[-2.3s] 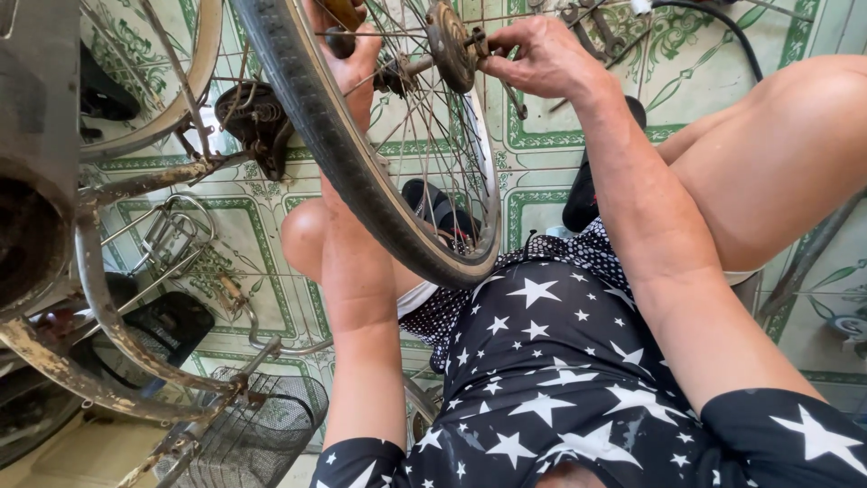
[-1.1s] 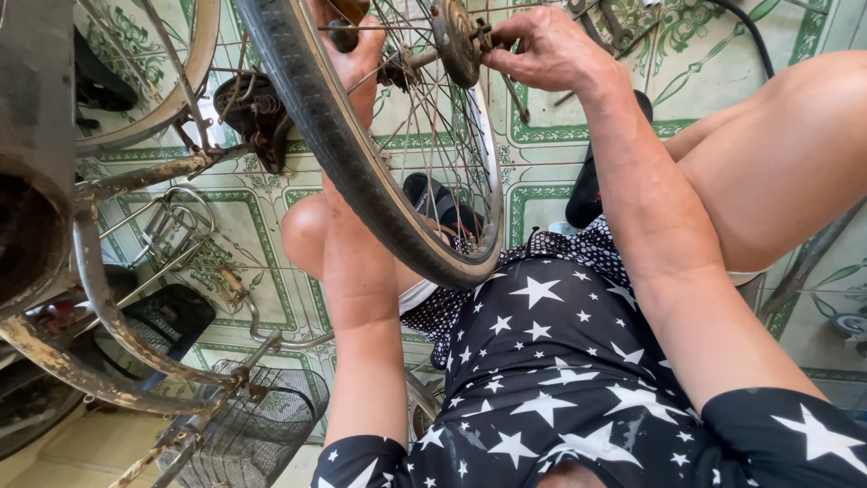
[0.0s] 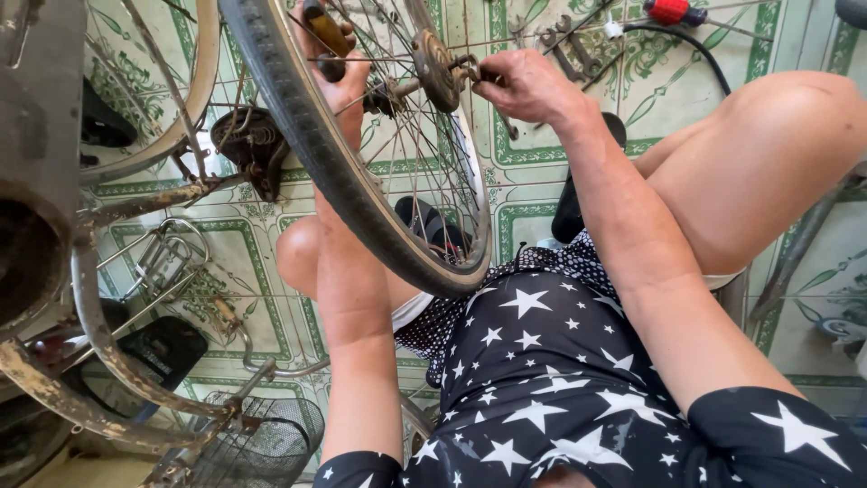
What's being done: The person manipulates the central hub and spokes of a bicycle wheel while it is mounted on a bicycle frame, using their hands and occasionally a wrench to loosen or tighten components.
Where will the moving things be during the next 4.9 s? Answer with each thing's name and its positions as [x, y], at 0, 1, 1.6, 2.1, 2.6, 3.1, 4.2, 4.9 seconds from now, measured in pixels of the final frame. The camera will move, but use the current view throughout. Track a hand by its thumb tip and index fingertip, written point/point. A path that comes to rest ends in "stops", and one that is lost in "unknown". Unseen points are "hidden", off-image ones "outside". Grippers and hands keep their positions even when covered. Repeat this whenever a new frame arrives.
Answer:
metal wrench: [497, 107] [499, 107] [496, 142] [510, 100] [488, 62] [483, 64] [493, 106] [492, 109]
left hand: [358, 57]/[308, 6] [367, 54]/[329, 16] [365, 54]/[325, 13] [365, 52]/[320, 8] [359, 55]/[312, 4] stops
right hand: [476, 87]/[481, 82] [471, 84]/[471, 72] [463, 84]/[468, 96] [487, 90]/[483, 77] [478, 68]/[471, 54] [475, 66]/[464, 50] [475, 85]/[467, 68] [473, 86]/[466, 69]

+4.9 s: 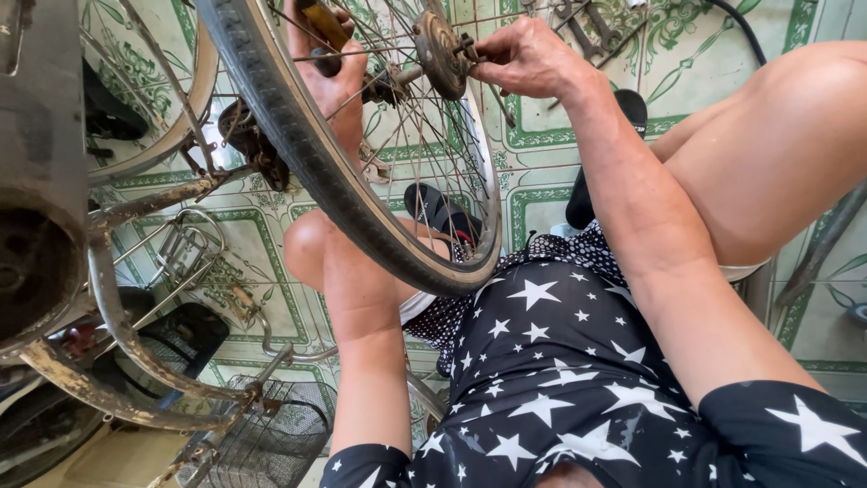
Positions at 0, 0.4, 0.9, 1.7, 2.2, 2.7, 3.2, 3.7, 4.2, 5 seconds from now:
metal wrench: [496, 95] [496, 90] [497, 95] [502, 99] [494, 140] [506, 101] [501, 95] [499, 97] [488, 134] [497, 100]
left hand: [353, 44]/outside [352, 46]/outside [349, 48]/outside [351, 46]/outside [352, 44]/outside [355, 44]/[300, 0] [357, 45]/outside [355, 43]/[328, 14] [352, 43]/[320, 13] [354, 44]/[320, 15]
right hand: [475, 71]/[467, 53] [475, 70]/[469, 52] [475, 72]/[469, 55] [472, 70]/[465, 55] [461, 84]/[464, 92] [478, 74]/[475, 59] [475, 71]/[470, 61] [471, 68]/[468, 61] [461, 73]/[466, 81] [474, 71]/[471, 60]

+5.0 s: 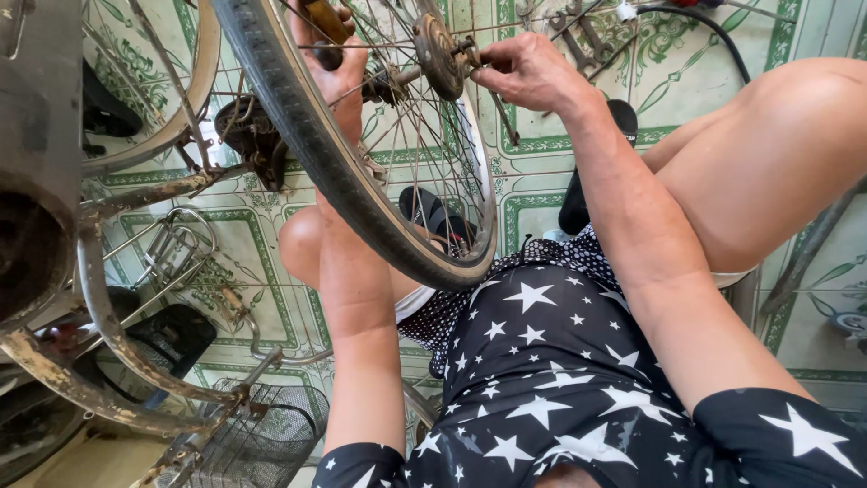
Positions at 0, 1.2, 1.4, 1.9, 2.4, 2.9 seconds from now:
metal wrench: [499, 104] [482, 135] [482, 135] [515, 123] [503, 100] [500, 100]
left hand: [361, 43]/[329, 12] [360, 42]/[325, 6] [358, 45]/[318, 6] [357, 42]/outside [361, 40]/outside [364, 40]/outside
right hand: [477, 75]/[474, 64] [460, 75]/[463, 82] [458, 74]/[461, 83] [488, 88]/[491, 84] [478, 72]/[473, 59] [476, 72]/[470, 58]

